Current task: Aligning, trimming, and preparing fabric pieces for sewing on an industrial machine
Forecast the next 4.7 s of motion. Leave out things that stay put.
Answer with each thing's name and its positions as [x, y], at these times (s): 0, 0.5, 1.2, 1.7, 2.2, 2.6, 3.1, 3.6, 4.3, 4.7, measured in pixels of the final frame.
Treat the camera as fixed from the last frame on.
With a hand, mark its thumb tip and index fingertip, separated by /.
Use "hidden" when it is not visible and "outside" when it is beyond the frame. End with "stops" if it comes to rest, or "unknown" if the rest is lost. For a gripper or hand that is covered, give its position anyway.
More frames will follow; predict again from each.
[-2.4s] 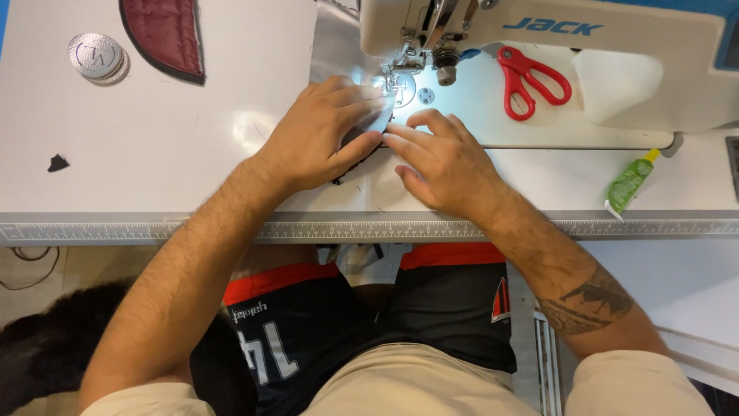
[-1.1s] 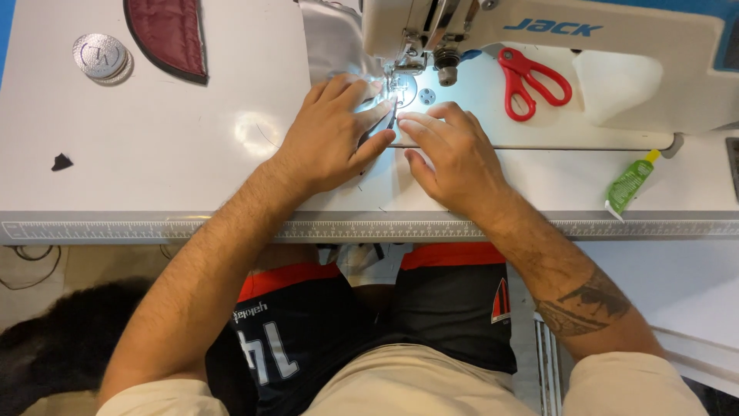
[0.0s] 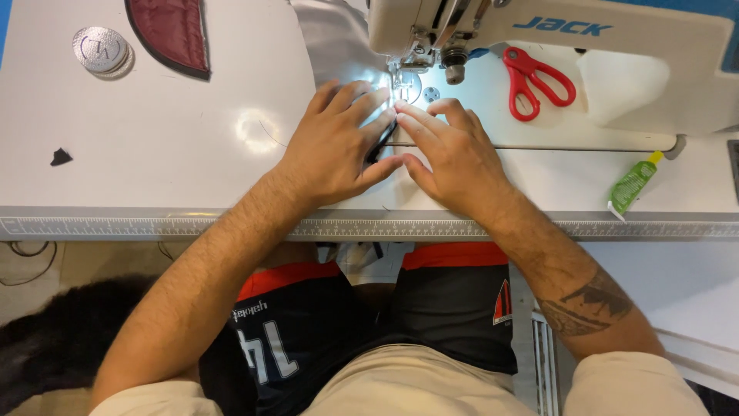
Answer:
maroon quilted fabric piece with silver lining: [344, 67] [346, 64] [347, 70] [343, 66] [345, 64] [345, 64] [343, 64] [336, 57] [327, 53] [327, 52]
left hand: [404, 160]/[393, 111] [397, 140]/[394, 104] [392, 167]/[384, 127] [405, 163]/[392, 118] [395, 148]/[392, 119] [394, 159]/[392, 128] [391, 170]/[384, 137] [403, 162]/[389, 128] [392, 147]/[385, 110] [389, 147]/[379, 126]
right hand: [405, 156]/[398, 115] [406, 162]/[394, 129] [407, 153]/[394, 120] [415, 142]/[400, 118] [408, 160]/[388, 146] [411, 149]/[392, 124] [407, 154]/[388, 131] [406, 153]/[392, 119] [402, 162]/[388, 128] [400, 163]/[388, 130]

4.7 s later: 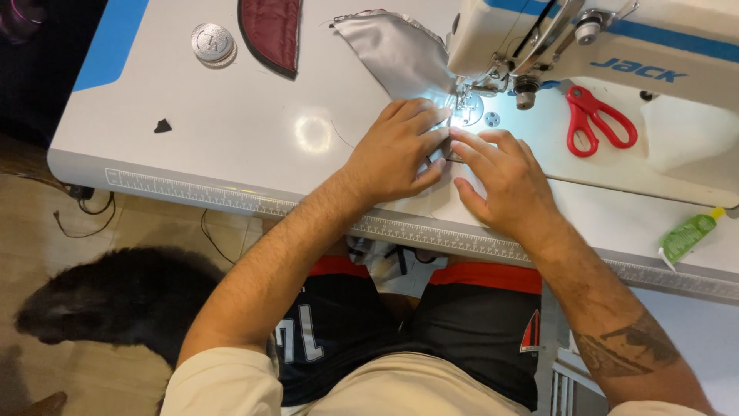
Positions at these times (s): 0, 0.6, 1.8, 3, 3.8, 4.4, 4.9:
maroon quilted fabric piece with silver lining: [406, 69] [412, 72] [404, 60] [400, 55] [405, 51] [406, 49] [394, 35]
left hand: [448, 161]/[440, 141] [443, 159]/[446, 136] [448, 148]/[448, 122] [435, 123]/[444, 118] [440, 137]/[453, 118] [434, 135]/[448, 119] [439, 103]/[429, 12]
right hand: [454, 177]/[448, 146] [458, 175]/[452, 153] [461, 172]/[461, 136] [456, 175]/[457, 139] [494, 149]/[509, 115] [530, 167]/[539, 141] unknown

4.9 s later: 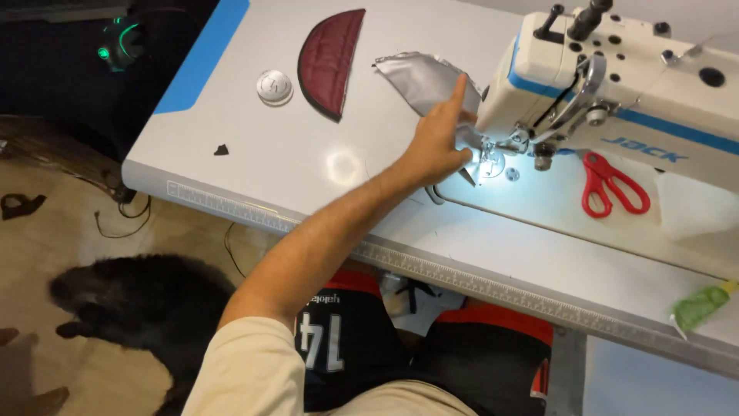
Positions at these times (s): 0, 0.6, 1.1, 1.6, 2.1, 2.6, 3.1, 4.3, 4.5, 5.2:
maroon quilted fabric piece with silver lining: [430, 92] [412, 109] [360, 151] [317, 183] [325, 193] [349, 208] [359, 211] [370, 206] [356, 210] [436, 299]
red-handled scissors: [595, 164] [595, 164] [595, 164] [595, 164] [578, 191] [581, 196] [577, 232] [519, 231] [584, 223] [597, 227]
left hand: [464, 152]/[461, 77] [463, 158]/[473, 89] [411, 186]/[431, 150] [419, 216]/[394, 209] [419, 213]/[411, 211] [447, 204]/[439, 206] [452, 197]/[445, 201] [457, 179]/[459, 175] [430, 246]/[438, 191] [437, 264]/[448, 265]

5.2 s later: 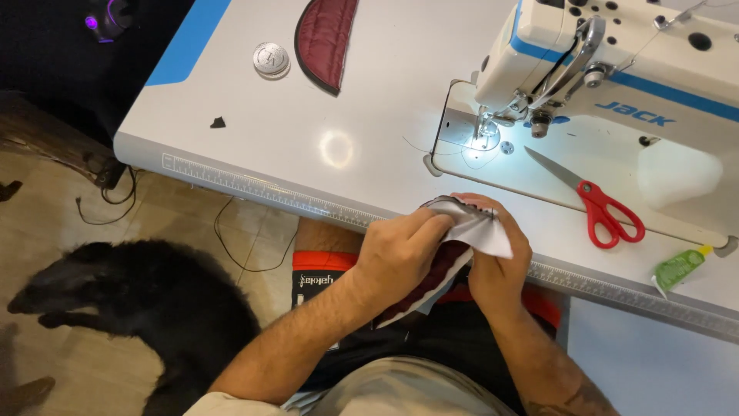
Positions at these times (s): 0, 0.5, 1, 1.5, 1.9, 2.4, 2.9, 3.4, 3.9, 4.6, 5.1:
maroon quilted fabric piece with silver lining: [445, 254] [429, 250] [432, 230] [435, 258] [449, 262] [459, 256] [474, 250] [406, 287] [450, 250] [447, 251] [460, 226]
left hand: [446, 221]/[456, 222] [407, 210]/[408, 230] [392, 187]/[398, 210] [419, 191]/[415, 222] [439, 212]/[436, 227] [411, 214]/[423, 210] [447, 257]/[444, 229] [423, 250]/[406, 256] [471, 173]/[474, 168] [462, 125]/[471, 125] [397, 135]/[434, 133]
right hand: [474, 219]/[465, 201] [432, 274]/[446, 227] [443, 264]/[438, 229] [463, 278]/[449, 258] [474, 261]/[455, 245] [456, 272]/[455, 228] [451, 264]/[465, 232] [470, 297]/[492, 248] [485, 245]/[483, 248] [479, 252]/[480, 252] [516, 219]/[499, 227]

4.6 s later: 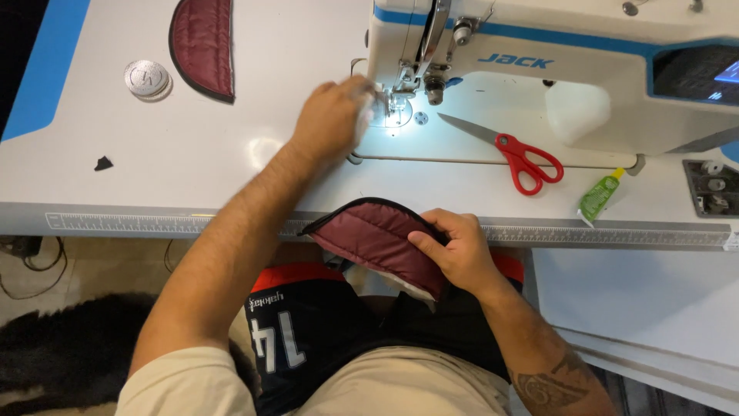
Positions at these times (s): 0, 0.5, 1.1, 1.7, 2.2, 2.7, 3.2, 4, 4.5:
maroon quilted fabric piece with silver lining: [379, 240] [386, 212] [344, 198] [329, 185] [325, 189] [323, 188] [326, 191] [338, 162] [336, 156]
left hand: [371, 106]/[381, 103] [286, 136]/[335, 122] [355, 153]/[360, 113] [347, 145]/[353, 143] [340, 154]/[342, 149] [356, 141]/[352, 143] [369, 144]/[358, 144] [374, 116]/[373, 121] [377, 111]/[369, 122]
right hand: [410, 234]/[412, 233] [437, 193]/[424, 203] [355, 256]/[353, 254] [384, 188]/[382, 176] [385, 190]/[382, 179] [385, 190]/[379, 179] [386, 192]/[381, 177] [389, 181]/[394, 140] [389, 185]/[395, 132]

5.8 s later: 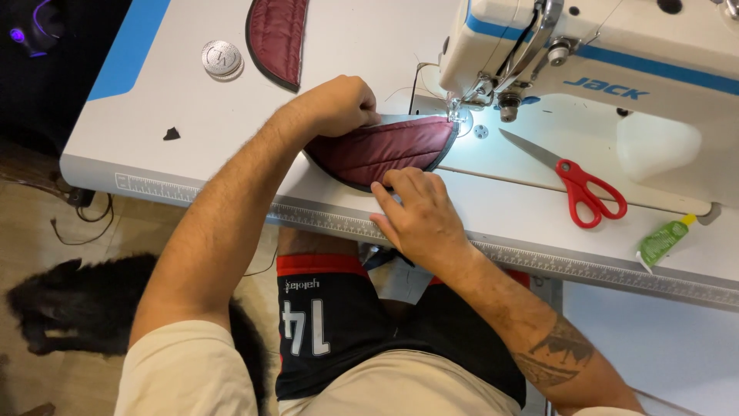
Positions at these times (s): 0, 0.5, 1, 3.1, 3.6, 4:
left hand: [377, 120]/[361, 129] [372, 92]/[351, 96] [412, 159]/[414, 149] [431, 176]/[451, 135] stops
right hand: [374, 216]/[375, 185] [373, 214]/[374, 188] [371, 212]/[380, 197] [710, 167]/[711, 148] unknown

